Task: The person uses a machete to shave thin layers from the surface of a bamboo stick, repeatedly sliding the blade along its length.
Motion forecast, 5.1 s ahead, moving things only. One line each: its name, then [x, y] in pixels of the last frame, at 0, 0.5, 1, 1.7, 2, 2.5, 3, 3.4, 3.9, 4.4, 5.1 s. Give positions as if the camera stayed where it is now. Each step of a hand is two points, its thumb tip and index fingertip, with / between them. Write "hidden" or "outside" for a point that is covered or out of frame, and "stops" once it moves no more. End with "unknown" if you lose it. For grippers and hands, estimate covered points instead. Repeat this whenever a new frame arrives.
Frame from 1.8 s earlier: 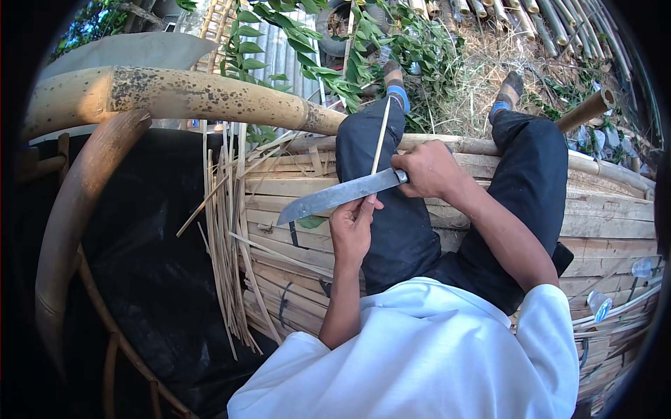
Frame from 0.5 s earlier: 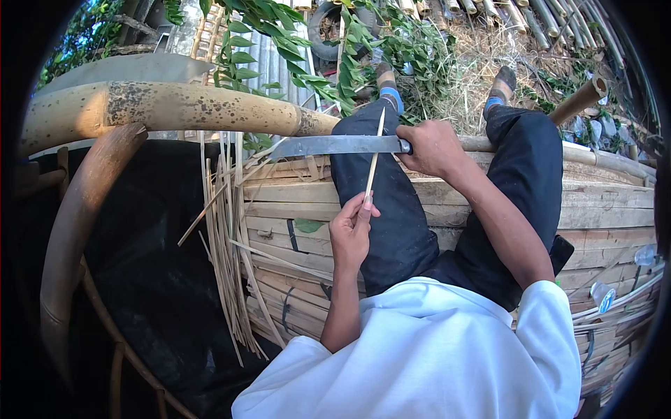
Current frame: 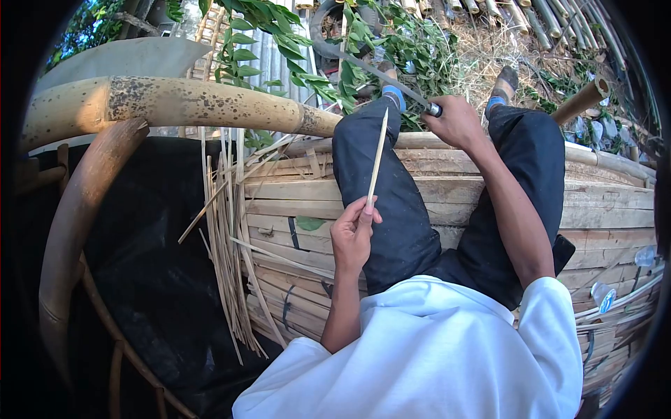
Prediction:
machete with black handle: [386, 79] [349, 172] [364, 144] [348, 181] [355, 176] [389, 87] [349, 175] [356, 174] [416, 55] [351, 173] [355, 182]
thin pointed bamboo stick: [374, 176] [373, 163] [369, 167] [368, 163] [370, 161] [379, 172] [370, 161] [373, 163] [375, 166] [372, 161] [372, 166]
left hand: [371, 204]/[373, 194] [366, 191]/[373, 182] [366, 189]/[374, 184] [364, 186]/[375, 183] [366, 186]/[379, 186] [370, 203]/[382, 203] [366, 184]/[380, 186] [368, 186]/[383, 192] [373, 191]/[385, 193] [370, 186]/[379, 188] [368, 186]/[380, 198]
right hand: [424, 115]/[430, 112] [398, 167]/[403, 157] [412, 146]/[412, 136] [396, 174]/[398, 165] [402, 168]/[401, 156] [424, 111]/[430, 110] [397, 170]/[399, 160] [404, 168]/[402, 157] [420, 105]/[429, 113] [401, 167]/[402, 157] [401, 173]/[400, 160]

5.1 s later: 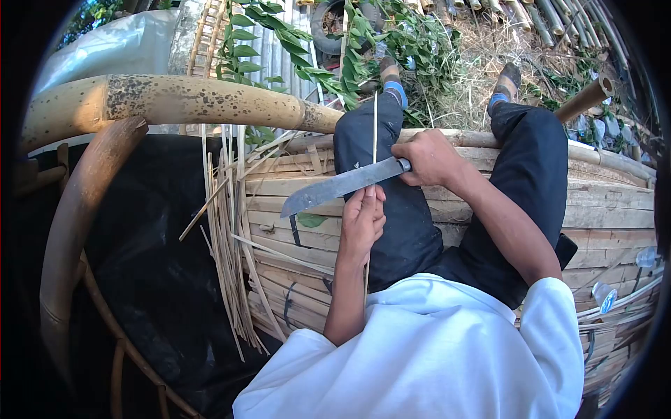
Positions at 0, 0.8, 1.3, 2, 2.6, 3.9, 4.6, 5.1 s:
machete with black handle: [356, 179] [360, 161] [383, 80] [360, 165] [393, 78] [358, 157] [428, 48] [413, 57]
left hand: [370, 183]/[382, 195] [375, 182]/[385, 196] [372, 187]/[381, 201] [371, 183]/[381, 197] [377, 185]/[386, 199] [373, 183]/[379, 191] [376, 198]/[384, 209] [381, 193]/[388, 205]
right hand: [404, 170]/[402, 157] [406, 159]/[409, 148] [418, 123]/[422, 119] [409, 160]/[409, 149] [416, 116]/[419, 115] [406, 155]/[408, 146] [430, 97]/[434, 104] [410, 124]/[391, 93]

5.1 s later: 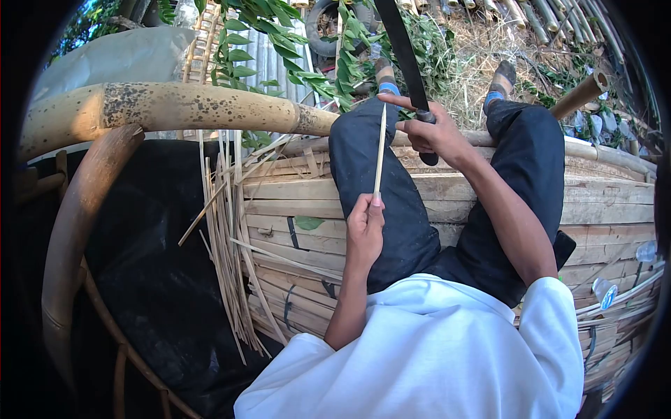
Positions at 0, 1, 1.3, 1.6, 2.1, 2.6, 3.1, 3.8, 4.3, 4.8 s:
machete with black handle: [405, 58] [400, 62] [390, 65] [378, 91] [389, 92] [355, 149] [395, 76] [384, 96] [358, 159] [399, 88]
thin pointed bamboo stick: [379, 172] [380, 165] [380, 165] [378, 163] [398, 176] [375, 168] [366, 171] [381, 178] [378, 172] [377, 177]
right hand: [402, 125]/[383, 95] [401, 126]/[385, 97] [402, 125]/[384, 97] [402, 127]/[387, 101] [419, 112]/[425, 111] [402, 152]/[407, 144] [416, 112]/[422, 114] [419, 124]/[425, 123] [403, 158]/[406, 149] [414, 119]/[420, 117]

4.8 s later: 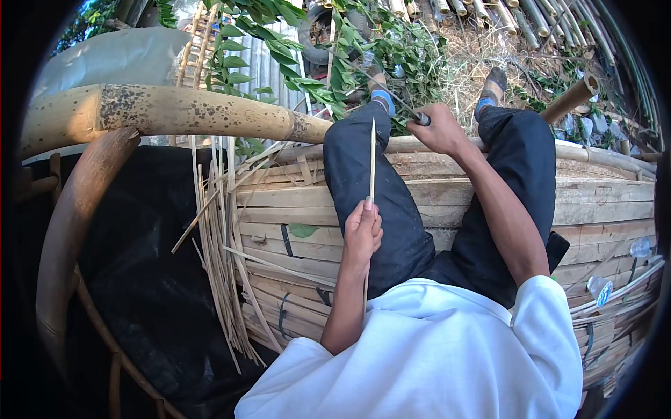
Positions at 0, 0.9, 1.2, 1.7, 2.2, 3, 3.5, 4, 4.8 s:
machete with black handle: [393, 95] [367, 132] [364, 153] [365, 146] [381, 100] [366, 152] [369, 138] [365, 139] [382, 101]
right hand: [409, 126]/[414, 124] [406, 141]/[412, 135] [405, 151]/[411, 145] [407, 147]/[410, 141] [415, 126]/[417, 122] [403, 151]/[409, 146] [407, 136]/[410, 132] [405, 147]/[406, 141] [406, 129]/[412, 125]

